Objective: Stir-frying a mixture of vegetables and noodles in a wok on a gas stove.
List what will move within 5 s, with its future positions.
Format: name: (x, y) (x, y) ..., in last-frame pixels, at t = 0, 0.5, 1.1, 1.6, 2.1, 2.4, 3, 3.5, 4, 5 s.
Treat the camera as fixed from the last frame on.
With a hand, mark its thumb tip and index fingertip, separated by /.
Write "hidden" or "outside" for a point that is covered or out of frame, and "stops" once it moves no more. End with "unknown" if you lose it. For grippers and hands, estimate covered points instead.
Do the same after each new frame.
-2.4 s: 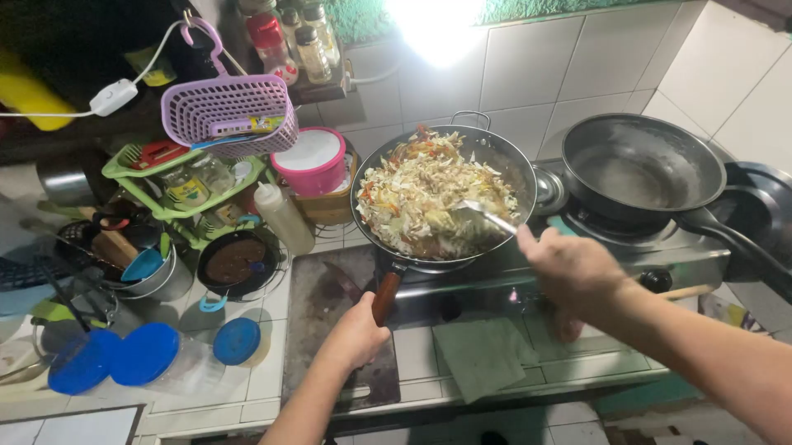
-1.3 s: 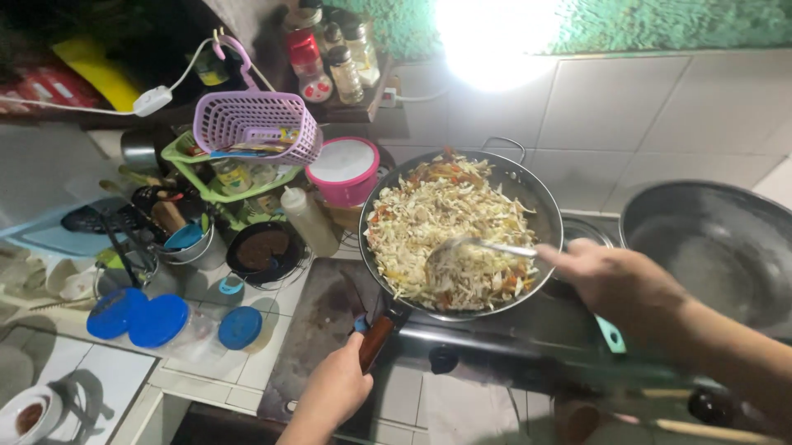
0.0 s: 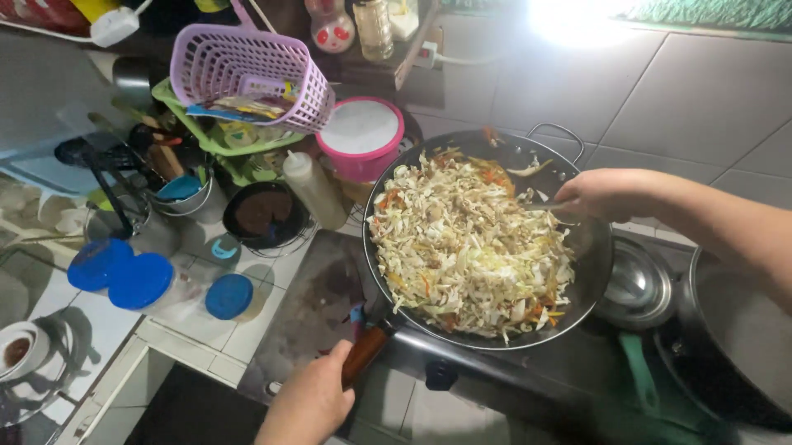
wok with wooden handle and stir-fry: (486, 239) (481, 239) (459, 255) (460, 253) (453, 263) (458, 264) (454, 258) (467, 234) stops
long metal cooking spoon: (540, 208) (544, 205) (492, 255) (499, 292) (460, 344) (480, 315) (503, 244) (512, 236) (598, 207) (435, 179)
left hand: (349, 394)/(346, 352) (363, 400)/(357, 363) (369, 391)/(358, 363) (379, 387)/(368, 353) (370, 397)/(375, 366) (373, 409)/(374, 377) (370, 399)/(372, 366) (336, 364)/(345, 319) (337, 369)/(332, 338) (341, 376)/(338, 338)
right hand: (567, 210)/(561, 208) (601, 231)/(583, 212) (528, 346)/(532, 301) (540, 399)/(540, 358) outside/(510, 399) (502, 383)/(511, 355) (562, 331)/(555, 290) (592, 324)/(589, 277) (662, 284)/(648, 260) (481, 214)/(475, 191)

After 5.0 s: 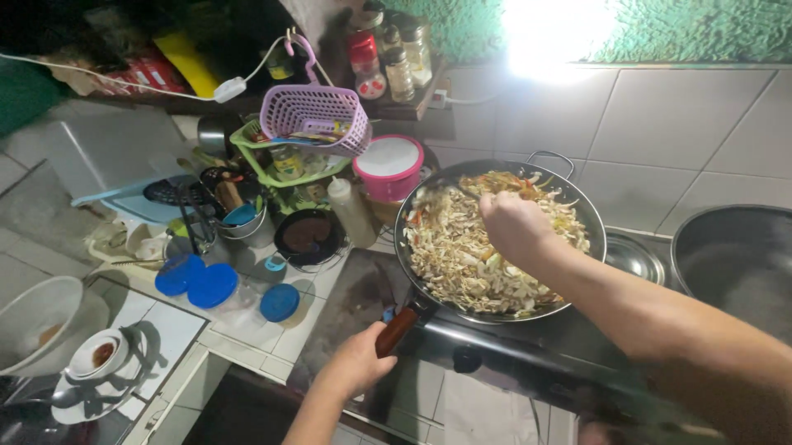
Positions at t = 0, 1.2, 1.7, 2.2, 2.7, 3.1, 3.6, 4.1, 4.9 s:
wok with wooden handle and stir-fry: (499, 240) (494, 247) (486, 248) (500, 242) (507, 242) (519, 246) (506, 246) (490, 254) (483, 251)
long metal cooking spoon: (465, 193) (563, 279) (604, 280) (605, 292) outside outside outside stops
left hand: (393, 360)/(388, 331) (391, 349)/(390, 322) (391, 348)/(391, 325) (391, 340)/(383, 317) (373, 362)/(357, 331) (377, 386)/(357, 343) (374, 376)/(354, 342) (391, 362)/(385, 320) (378, 354)/(384, 315)
right hand: (504, 217)/(499, 200) (581, 372)/(578, 347) (590, 380)/(601, 358) (644, 416)/(643, 394) outside outside (473, 404)/(470, 369) (463, 375)/(466, 360) (463, 376)/(468, 357)

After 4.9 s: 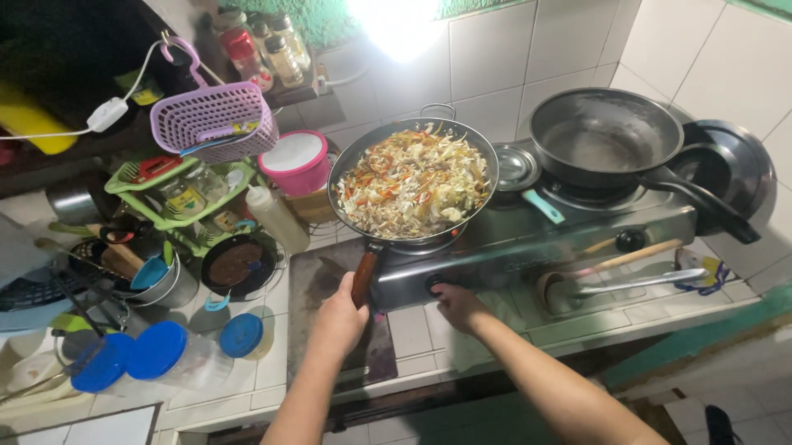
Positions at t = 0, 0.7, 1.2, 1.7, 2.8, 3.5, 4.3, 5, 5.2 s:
wok with wooden handle and stir-fry: (412, 180) (415, 175) (425, 172) (429, 172) (411, 179) stops
left hand: (366, 306)/(355, 274) (365, 310)/(348, 274) (372, 311)/(350, 286) (375, 312)/(352, 287) (376, 308)/(357, 297) (369, 307)/(351, 295) stops
right hand: (438, 305)/(434, 290) (537, 257)/(531, 246) (541, 259)/(543, 252) (539, 261)/(543, 253) (529, 268)/(534, 260) (529, 269)/(531, 256) (523, 273)/(530, 253) stops

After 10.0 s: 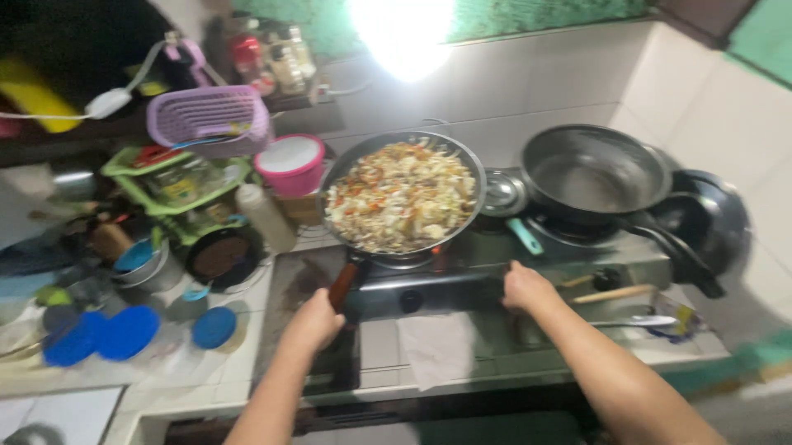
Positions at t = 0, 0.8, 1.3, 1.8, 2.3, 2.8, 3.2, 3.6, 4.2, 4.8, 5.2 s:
wok with wooden handle and stir-fry: (402, 194) (402, 195) (402, 198) (392, 203) (388, 200) (388, 202) (388, 198) (398, 191) (406, 194) stops
long metal cooking spoon: (606, 324) (583, 331) (584, 303) (489, 230) (479, 231) (456, 238) (473, 221) (474, 141) (425, 107) (433, 116) (478, 134)
left hand: (340, 320)/(329, 303) (338, 318)/(329, 302) (347, 321)/(336, 306) (359, 322)/(341, 310) (365, 318)/(349, 307) (366, 325)/(360, 308) (358, 323)/(353, 305) (342, 317)/(336, 299) (333, 318)/(322, 304) (326, 320)/(320, 307) (313, 310)/(311, 293)
right hand: (506, 301)/(508, 283) (639, 327)/(634, 327) (641, 329)/(645, 333) (525, 281)/(527, 268) (508, 283)/(514, 269) (490, 287)/(495, 275) (510, 271)/(512, 259) (515, 168)/(514, 158) (459, 130)/(451, 126) (477, 137)/(464, 129) (520, 178)/(518, 168)

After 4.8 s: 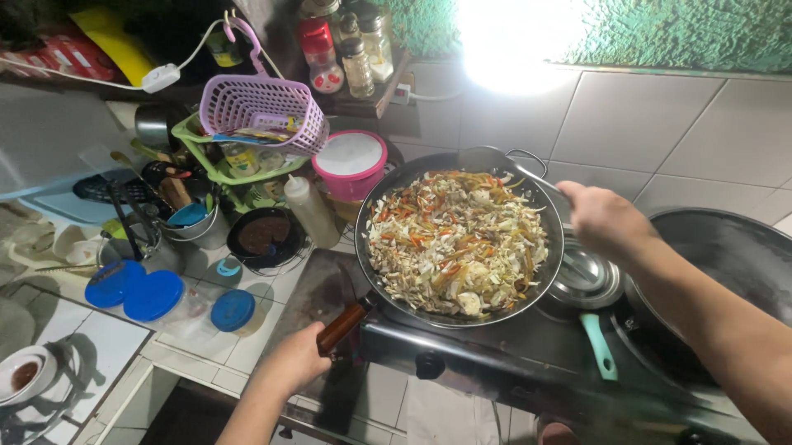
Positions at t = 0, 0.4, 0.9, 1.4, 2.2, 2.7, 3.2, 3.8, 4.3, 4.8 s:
wok with wooden handle and stir-fry: (459, 239) (460, 237) (450, 241) (446, 238) (461, 243) (462, 238) (451, 242) (442, 241) stops
long metal cooking spoon: (517, 169) (581, 208) (572, 296) (565, 248) (508, 197) (505, 194) (491, 254) (484, 269) (470, 322) (464, 273)
left hand: (324, 359)/(324, 339) (317, 339)/(322, 317) (303, 316)/(311, 290) (312, 324)/(311, 299) (305, 326)/(305, 309) (305, 320)/(305, 308) (307, 330)/(305, 309) (315, 327)/(318, 300) (319, 336)/(329, 311) (325, 347)/(332, 319)
right hand: (572, 203)/(559, 184) (616, 279)/(617, 259) (579, 377)/(582, 357) (594, 312)/(603, 295) (532, 203)/(525, 201) (555, 205)/(539, 194) (574, 335)/(545, 281) (545, 353)/(530, 306) (540, 399)/(518, 343) (506, 307)/(502, 293)

